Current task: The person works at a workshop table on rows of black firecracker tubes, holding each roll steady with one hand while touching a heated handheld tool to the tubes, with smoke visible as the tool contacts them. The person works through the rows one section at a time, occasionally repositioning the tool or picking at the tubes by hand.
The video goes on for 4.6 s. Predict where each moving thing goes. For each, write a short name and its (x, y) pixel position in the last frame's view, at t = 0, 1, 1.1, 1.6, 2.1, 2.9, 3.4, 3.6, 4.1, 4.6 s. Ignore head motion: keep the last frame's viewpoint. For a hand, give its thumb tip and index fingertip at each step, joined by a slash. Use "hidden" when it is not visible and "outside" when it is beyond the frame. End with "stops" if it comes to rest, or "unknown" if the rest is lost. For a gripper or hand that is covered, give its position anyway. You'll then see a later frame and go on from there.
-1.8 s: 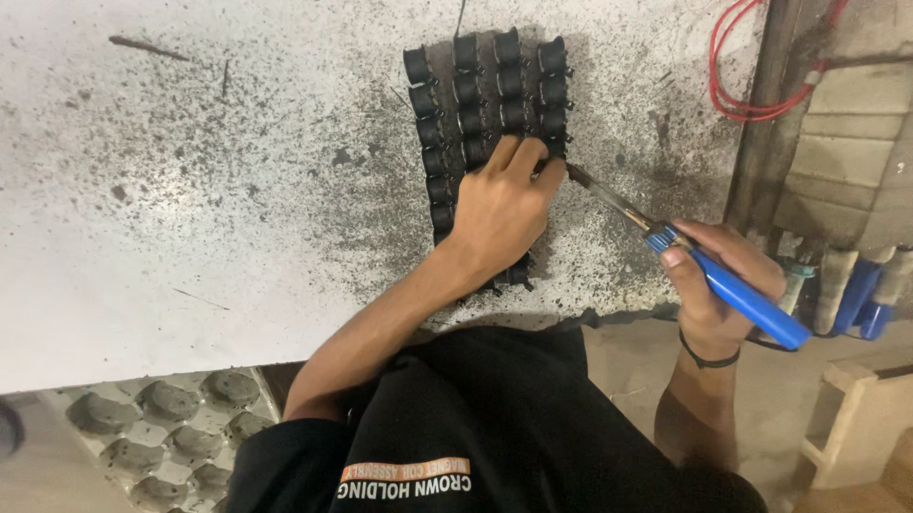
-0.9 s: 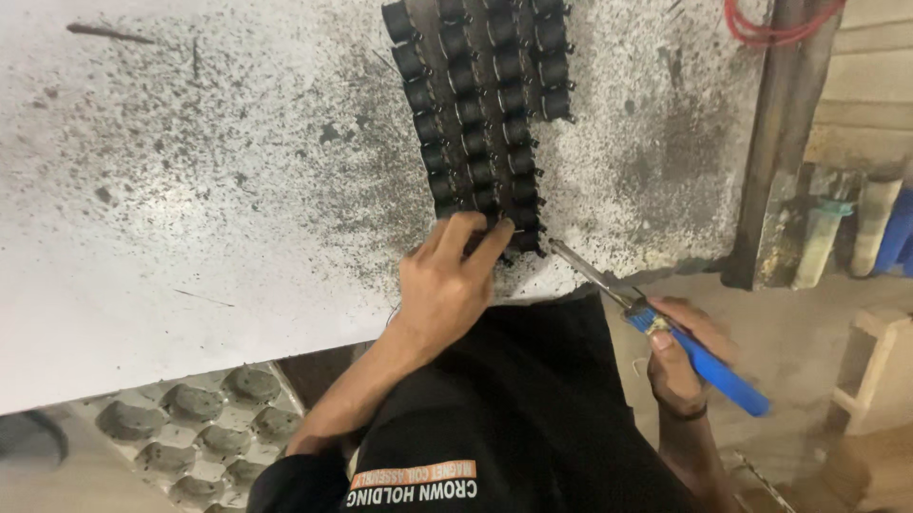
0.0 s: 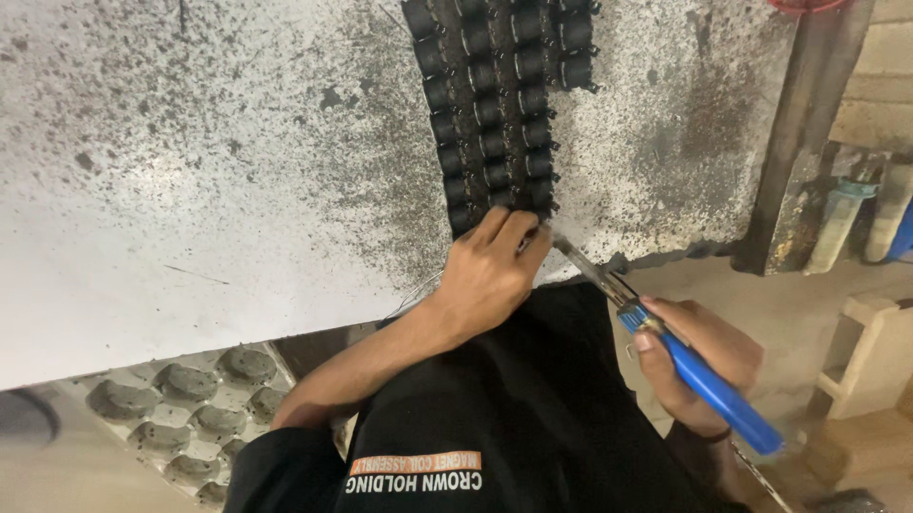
soldering iron with blue handle: (649, 332) (671, 300) (693, 286) (677, 270) (701, 246) (703, 230) (695, 209) (681, 205) (707, 184) (679, 170)
thin solder wire: (546, 229) (548, 202) (532, 194) (551, 182) (549, 170) (545, 149) (547, 119) hidden hidden hidden
left hand: (527, 254)/(544, 228) (520, 233)/(540, 200) (503, 216)/(520, 192) (525, 207)/(539, 180) (512, 181)/(515, 159) (513, 191)/(538, 146) (515, 149)/(532, 114) (531, 146)/(542, 120) (489, 113)/(522, 77) (524, 114)/(541, 85)
right hand: (646, 336)/(656, 304) (666, 305)/(673, 269) (696, 294)/(696, 257) (676, 277)/(678, 244) (715, 256)/(706, 224) (703, 229)/(707, 198) (706, 217)/(707, 189) (673, 205)/(684, 176) (723, 189)/(729, 156) (675, 172)/(684, 140)

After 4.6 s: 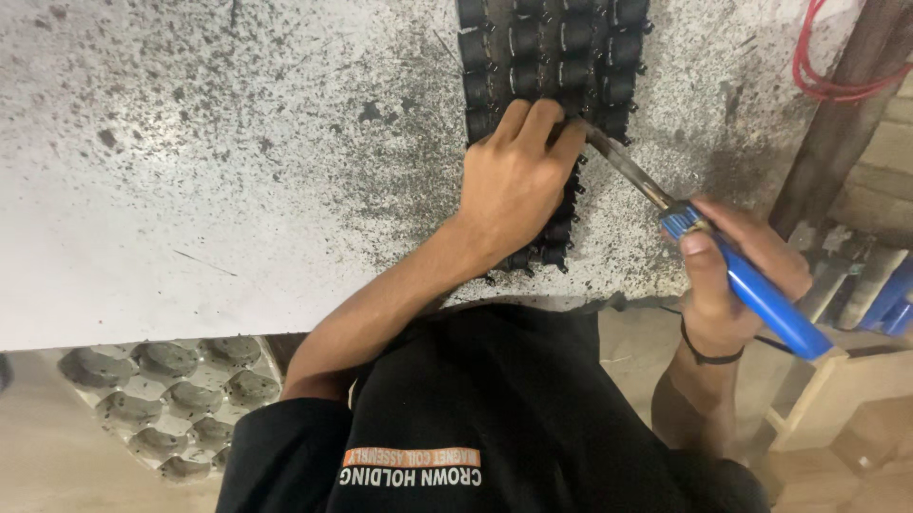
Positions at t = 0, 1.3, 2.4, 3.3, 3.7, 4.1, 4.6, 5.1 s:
soldering iron with blue handle: (695, 232) (728, 191) (746, 144) (742, 100) (782, 111) (698, 103) (690, 96) (689, 145)
thin solder wire: hidden (586, 99) (598, 46) hidden hidden (551, 5) (540, 22) (530, 40)
left hand: (553, 150)/(574, 127) (566, 120)/(569, 95) (572, 69)/(586, 33) (576, 29)/(588, 8) (539, 16)/outside (508, 40)/(523, 11) (530, 23)/outside (492, 53)/(518, 13)
right hand: (691, 234)/(703, 205) (724, 193)/(736, 153) (744, 142)/(755, 105) (737, 102)/(745, 67) (799, 101)/(800, 55) (706, 112)/(715, 70) (674, 94)/(694, 50) (690, 151)/(707, 112)

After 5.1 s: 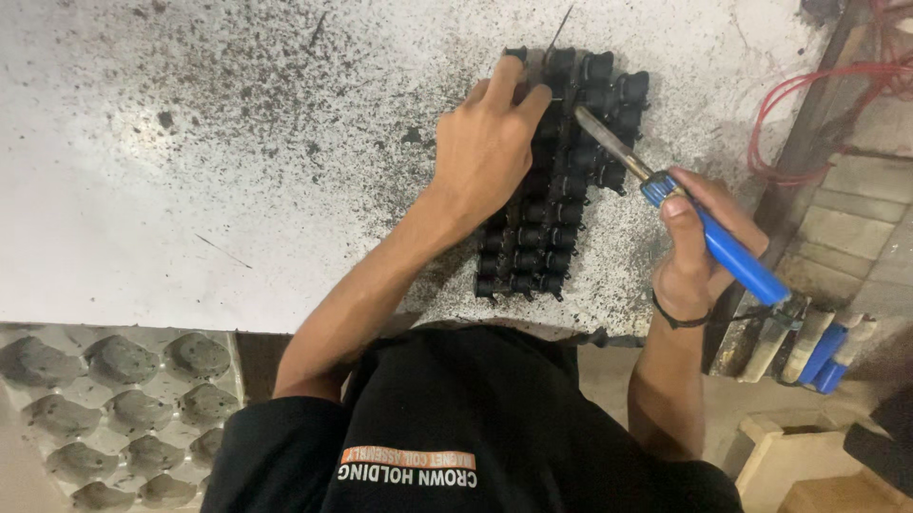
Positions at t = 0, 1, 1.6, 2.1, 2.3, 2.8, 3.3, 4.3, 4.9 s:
soldering iron with blue handle: (673, 200) (698, 161) (682, 196) (676, 193) (673, 189) (676, 187) (670, 234) (647, 227) (660, 268)
thin solder wire: (553, 100) hidden (571, 77) (566, 114) (567, 113) (564, 128) (561, 143) hidden (542, 173)
left hand: (520, 105)/(547, 78) (571, 49)/(605, 11) (535, 65)/(559, 50) (533, 125)/(549, 109) (534, 123)/(546, 109) (540, 121)/(560, 101) (528, 159)/(545, 138) (539, 161)/(553, 139) (514, 188)/(534, 164)
right hand: (675, 204)/(687, 176) (693, 164)/(699, 142) (679, 206)/(689, 174) (674, 196)/(684, 172) (666, 191)/(678, 167) (669, 188)/(679, 163) (674, 240)/(686, 215) (631, 222)/(648, 199) (660, 277)/(669, 245)

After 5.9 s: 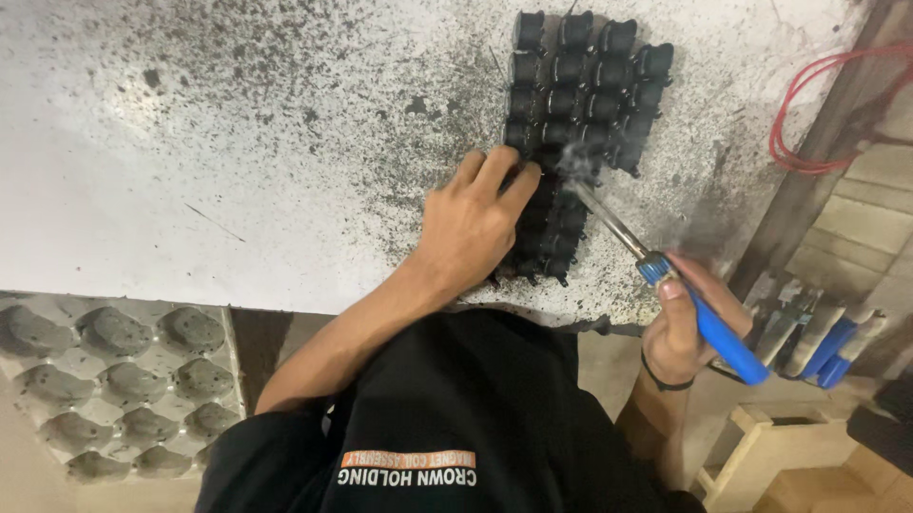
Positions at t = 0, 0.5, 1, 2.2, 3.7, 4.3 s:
soldering iron with blue handle: (665, 279) (642, 283) (650, 301) (623, 312) (621, 355) (612, 366)
thin solder wire: (545, 175) (564, 186) (540, 203) (558, 206) (524, 247) hidden
left hand: (501, 199)/(528, 166) (530, 204)/(553, 178) (498, 226)/(527, 196) (531, 227)/(551, 204) (503, 267)/(519, 245) (511, 275)/(529, 254)
right hand: (672, 285)/(681, 261) (633, 279)/(650, 251) (653, 304)/(660, 276) (613, 306)/(629, 283) (622, 360)/(630, 328) (601, 363)/(616, 340)

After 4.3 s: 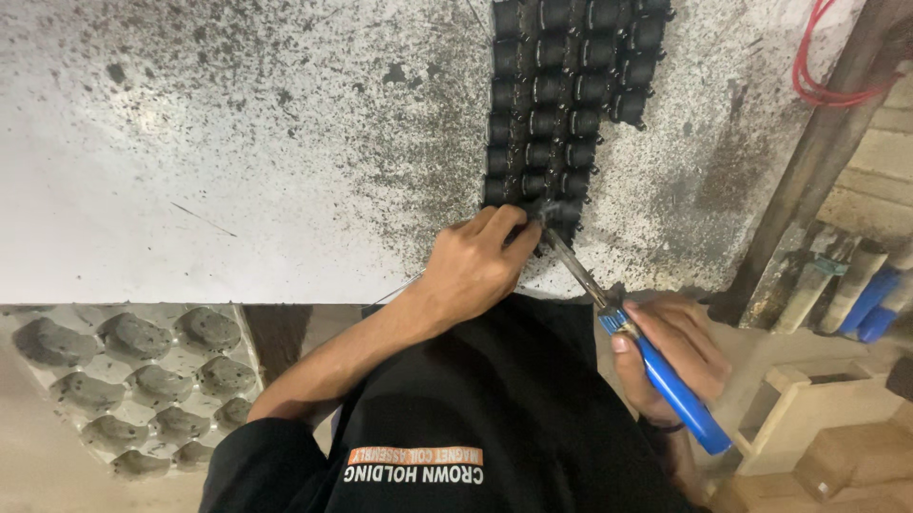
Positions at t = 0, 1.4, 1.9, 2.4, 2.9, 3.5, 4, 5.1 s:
soldering iron with blue handle: (628, 335) (631, 353) (623, 350) (650, 351) (786, 347) outside outside hidden
soldering iron with tape-wrapped blue handle: (902, 294) (902, 294) (902, 294) (902, 294) (902, 294) (902, 294) (892, 299) (655, 312)
thin solder wire: hidden (529, 245) (533, 249) (531, 258) (637, 363) (621, 337) (611, 318) (531, 291)
left hand: (515, 248)/(532, 225) (505, 269)/(524, 245) (508, 269)/(524, 250) (487, 277)/(515, 251) (609, 349)/(639, 344) (535, 288)/(568, 294) (567, 306)/(611, 306) (486, 276)/(521, 277)
right hand: (616, 333)/(631, 307) (635, 361)/(642, 334) (617, 351)/(631, 327) (647, 350)/(658, 323) (805, 374)/(809, 343) outside (856, 301)/(858, 312) (661, 346)/(649, 284)

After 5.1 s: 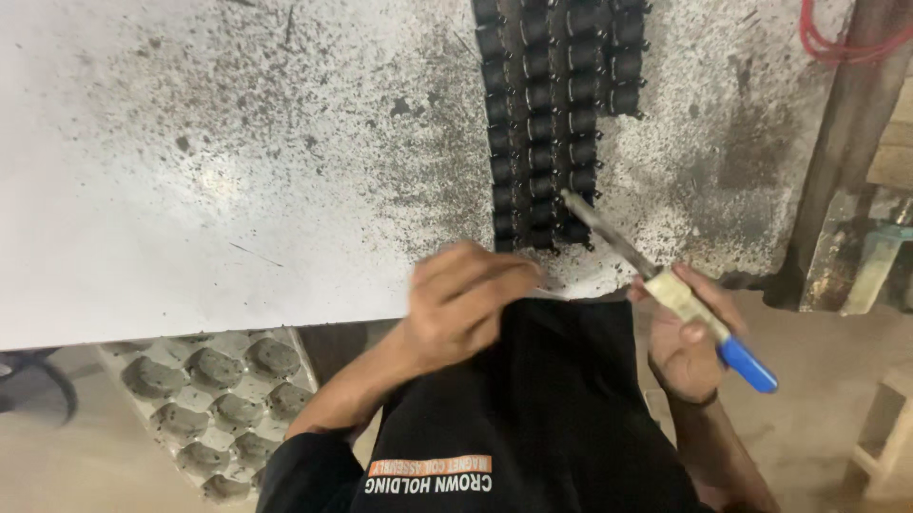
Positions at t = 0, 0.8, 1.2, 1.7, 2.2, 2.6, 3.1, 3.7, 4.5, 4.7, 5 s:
soldering iron with tape-wrapped blue handle: (673, 295) (607, 359) (603, 361) (615, 340) (584, 339) (631, 308) (571, 304) (636, 280) (636, 246) (622, 244) (610, 239)
thin solder wire: (546, 288) (511, 262) (510, 263) (511, 243) (524, 242) (504, 212) (526, 216) (510, 186) (489, 175) (510, 151) (523, 160)
left hand: (503, 278)/(533, 274) (490, 280)/(501, 262) (489, 282)/(499, 258) (478, 260)/(496, 237) (515, 256)/(518, 240) (465, 242)/(483, 204) (501, 248)/(512, 218) (478, 202)/(498, 170) (454, 201)/(469, 167) (475, 165)/(495, 133) (496, 181)/(505, 158)
right hand: (698, 334)/(679, 272) (612, 366)/(623, 338) (613, 370)/(626, 343) (628, 352)/(641, 320) (603, 346)/(612, 323) (647, 327)/(665, 293) (582, 326)/(581, 304) (661, 298)/(683, 271) (662, 265)/(693, 242) (647, 262)/(663, 230) (630, 256)/(647, 225)

